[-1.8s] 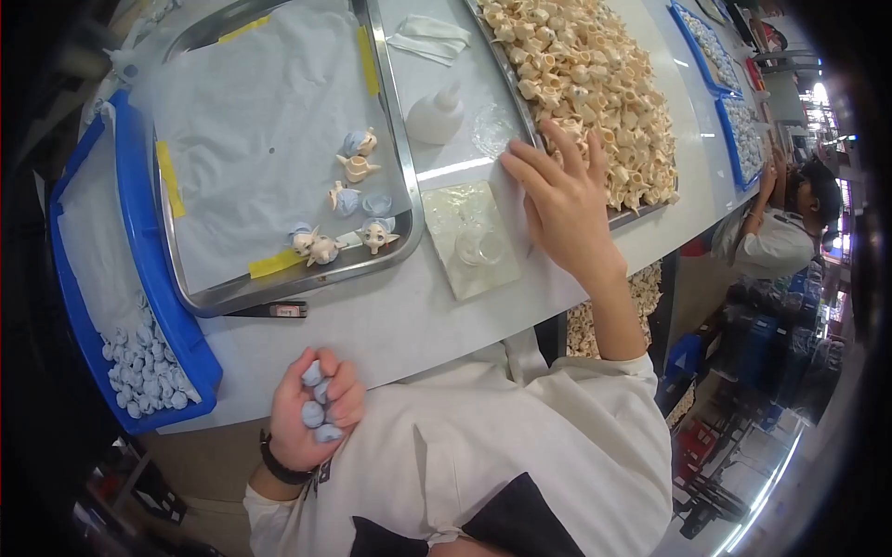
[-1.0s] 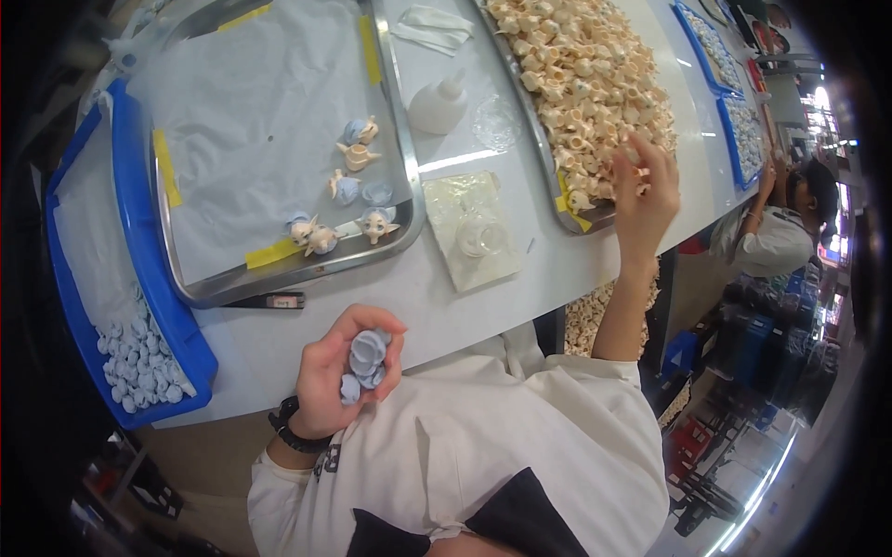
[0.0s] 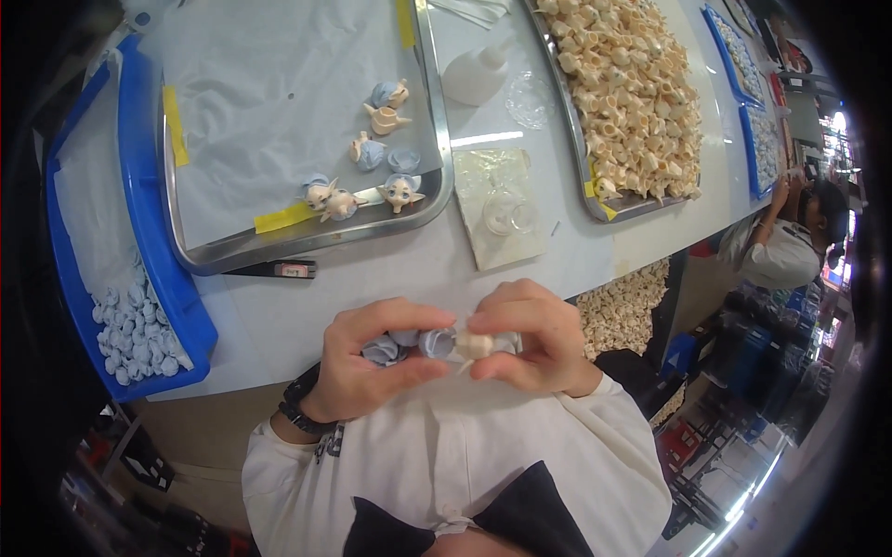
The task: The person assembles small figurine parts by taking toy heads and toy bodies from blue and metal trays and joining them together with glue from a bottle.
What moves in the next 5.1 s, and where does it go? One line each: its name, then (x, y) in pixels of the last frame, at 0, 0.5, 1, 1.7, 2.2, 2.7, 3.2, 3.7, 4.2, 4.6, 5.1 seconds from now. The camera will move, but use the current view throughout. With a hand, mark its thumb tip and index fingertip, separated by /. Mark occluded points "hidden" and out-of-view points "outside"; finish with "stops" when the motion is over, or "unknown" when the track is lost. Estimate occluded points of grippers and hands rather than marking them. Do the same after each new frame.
handful of light blue hair pieces: (406, 344) (405, 329) stops
cream elf figurine head: (474, 345) (539, 226) stops
left hand: (440, 375)/(441, 316) (421, 340)/(430, 288) (414, 352)/(435, 308) (418, 348)/(421, 298) (424, 348)/(424, 297) (419, 350)/(423, 298) (417, 353)/(421, 299) (419, 349)/(425, 299) stops
right hand: (466, 371)/(478, 321) (528, 246)/(554, 214) (523, 235)/(547, 210) (528, 240)/(555, 211) (530, 237)/(556, 213) (529, 233)/(552, 215) (529, 235)/(550, 215) stops

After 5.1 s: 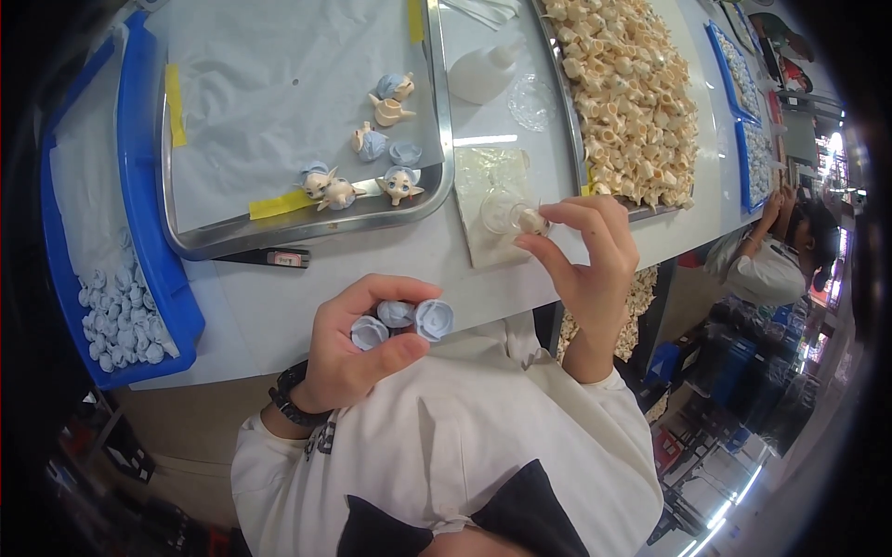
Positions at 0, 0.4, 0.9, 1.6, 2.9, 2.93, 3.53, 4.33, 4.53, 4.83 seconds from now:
handful of light blue hair pieces: (397, 319) (398, 316) (407, 323) (393, 334) (284, 350) (285, 348) (302, 341) hidden hidden hidden
cream elf figurine head: (532, 221) (537, 224) (489, 339) (449, 337) (273, 143) stops
cream elf figurine head: (390, 110) (390, 110) (390, 110) (390, 110) (390, 110) (390, 110) (409, 119) (460, 330) (470, 342) (472, 343)
left hand: (420, 343)/(426, 291) (424, 340)/(427, 285) (438, 339)/(439, 286) (424, 345)/(434, 302) (273, 354)/(307, 313) (274, 352)/(309, 312) (292, 327)/(322, 302) (376, 168)/(380, 137) (366, 150)/(371, 122) (366, 161)/(379, 130)
right hand: (520, 239)/(552, 214) (523, 242)/(557, 217) (472, 375)/(498, 318) (436, 374)/(456, 315) (437, 129)/(442, 125) (436, 129)/(448, 125) (455, 144)/(451, 132) (482, 323)/(490, 316) (489, 333)/(495, 322) (489, 339)/(487, 320)

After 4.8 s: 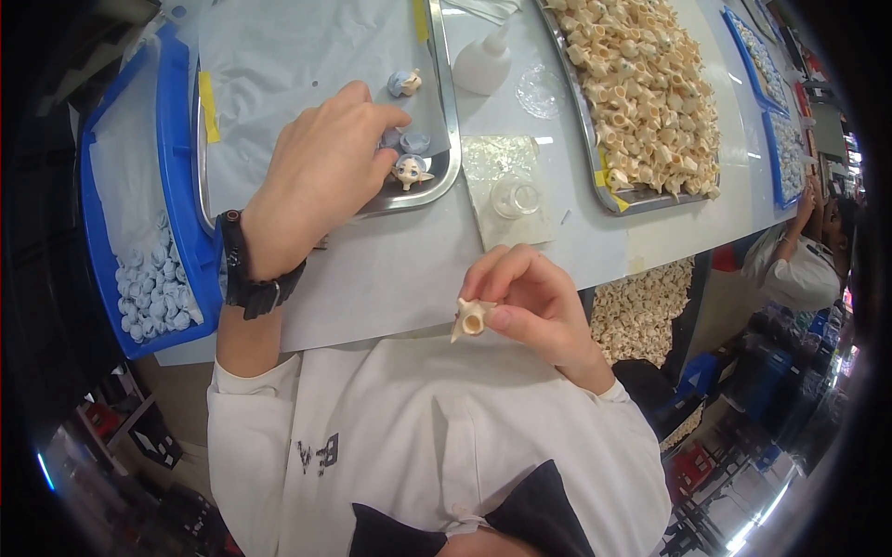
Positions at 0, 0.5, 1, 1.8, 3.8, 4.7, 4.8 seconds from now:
handful of light blue hair pieces: hidden hidden hidden (385, 277) hidden (390, 297) (389, 299)
cream elf figurine head: (471, 319) (454, 342) (452, 337) (505, 271) hidden (461, 287) (457, 288)
light blue hair piece: (415, 141) (415, 141) (414, 138) (426, 247) hidden (437, 289) (435, 290)
left hand: (379, 151)/(392, 123) (392, 144)/(402, 123) (394, 146)/(398, 123) (435, 283)/(422, 243) unknown
right hand: (491, 318)/(491, 299) (473, 353)/(461, 323) (465, 355)/(451, 318) (498, 304)/(507, 253) unknown

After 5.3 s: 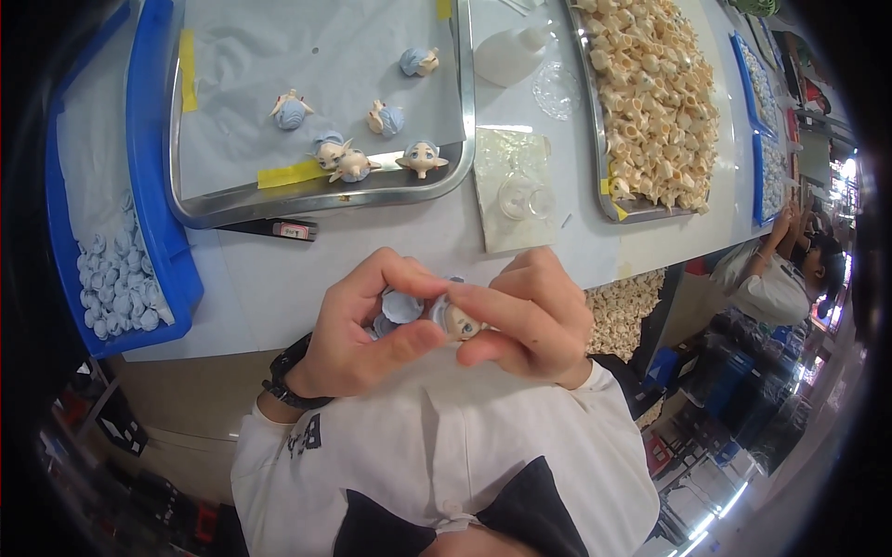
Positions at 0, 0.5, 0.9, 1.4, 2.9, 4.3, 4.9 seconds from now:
handful of light blue hair pieces: (397, 312) (361, 291) (330, 318) (368, 339) (412, 360) (407, 330) (403, 326)
cream elf figurine head: (463, 320) (426, 289) (380, 157) (389, 160) stops
light blue hair piece: (442, 315) (423, 295) (377, 156) (387, 153) stops
cream elf figurine head: hidden hidden hidden hidden (482, 350) (576, 210) (552, 209)
left hand: (439, 342)/(436, 296) (388, 292)/(396, 277) (310, 277)/(374, 233) (332, 307)/(403, 302) (441, 380)/(456, 328) (423, 346)/(435, 298) (428, 345)/(439, 291)
right hand: (447, 354)/(459, 295) (407, 325)/(428, 262) (397, 187)/(388, 131) (426, 338)/(437, 313) (477, 357)/(478, 325) (576, 230)/(600, 199) (553, 228)/(570, 200)

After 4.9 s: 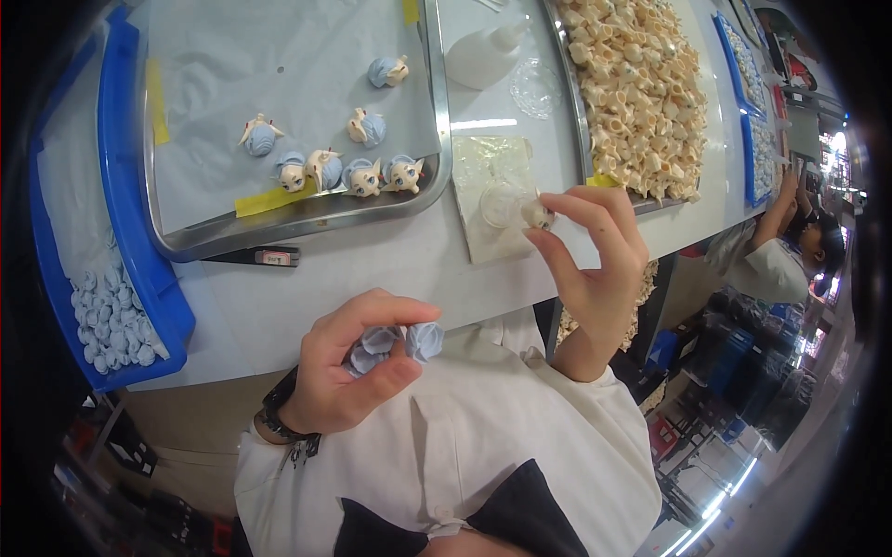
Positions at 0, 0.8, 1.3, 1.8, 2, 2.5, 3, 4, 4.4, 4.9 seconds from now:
handful of light blue hair pieces: (390, 347) (365, 340) (362, 343) (368, 339) (372, 344) (371, 351) (352, 348) (332, 331) (376, 375) (370, 365)
cream elf figurine head: (537, 213) (444, 332) (421, 339) (430, 335) (438, 343) (428, 353) (623, 162) (570, 164) stops
light blue hair piece: hidden hidden outside hidden hidden hidden hidden outside (414, 404) (407, 400)
left hand: (417, 365)/(424, 309) (418, 358)/(411, 308) (390, 348)/(402, 325) (407, 348)/(407, 334) (412, 356)/(409, 341) (411, 373)/(397, 349) (336, 346)/(392, 275) (294, 282)/(351, 278) (380, 364)/(419, 330) (385, 402)/(404, 340)
right hand: (539, 232)/(554, 204) (448, 358)/(460, 314) (411, 367)/(431, 313) (406, 364)/(429, 303) (405, 369)/(432, 315) (405, 386)/(424, 325) (590, 183)/(622, 157) outside (481, 419)/(448, 424) (650, 161)/(689, 134)

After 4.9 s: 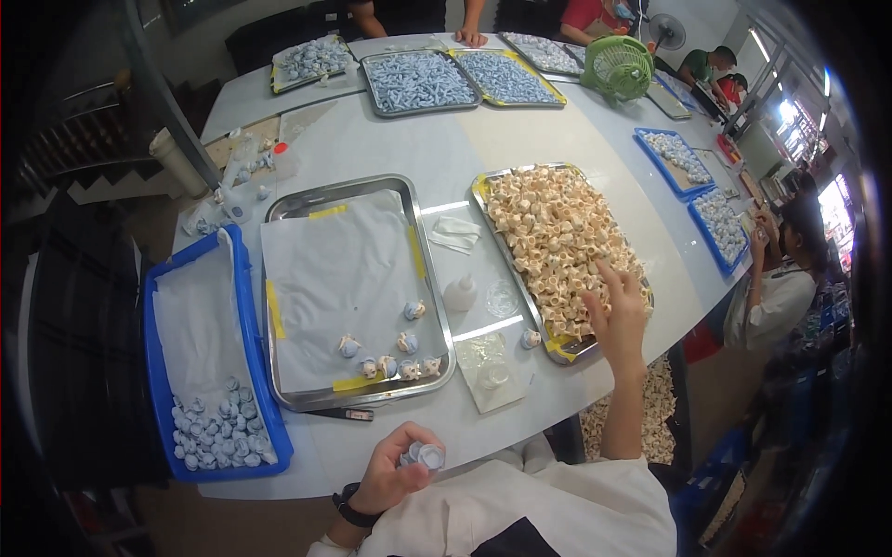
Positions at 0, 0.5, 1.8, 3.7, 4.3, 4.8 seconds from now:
handful of light blue hair pieces: (415, 455) (405, 450) (437, 460) (424, 443) (427, 459) (375, 446)
cream elf figurine head: hidden (595, 295) (476, 443) (510, 372) (474, 436) (448, 449)
light blue hair piece: (432, 457) (422, 449) (462, 451) (446, 426) (454, 434) (435, 438)
left hand: (423, 469)/(436, 448) (413, 461)/(421, 442) (465, 478)/(458, 448) (444, 444)/(449, 421) (463, 461)/(452, 424) (435, 454)/(446, 444)
right hand: (577, 311)/(592, 279) (583, 299)/(592, 284) (491, 443)/(476, 429) (516, 381)/(513, 366) (482, 449)/(480, 426) (446, 458)/(441, 424)

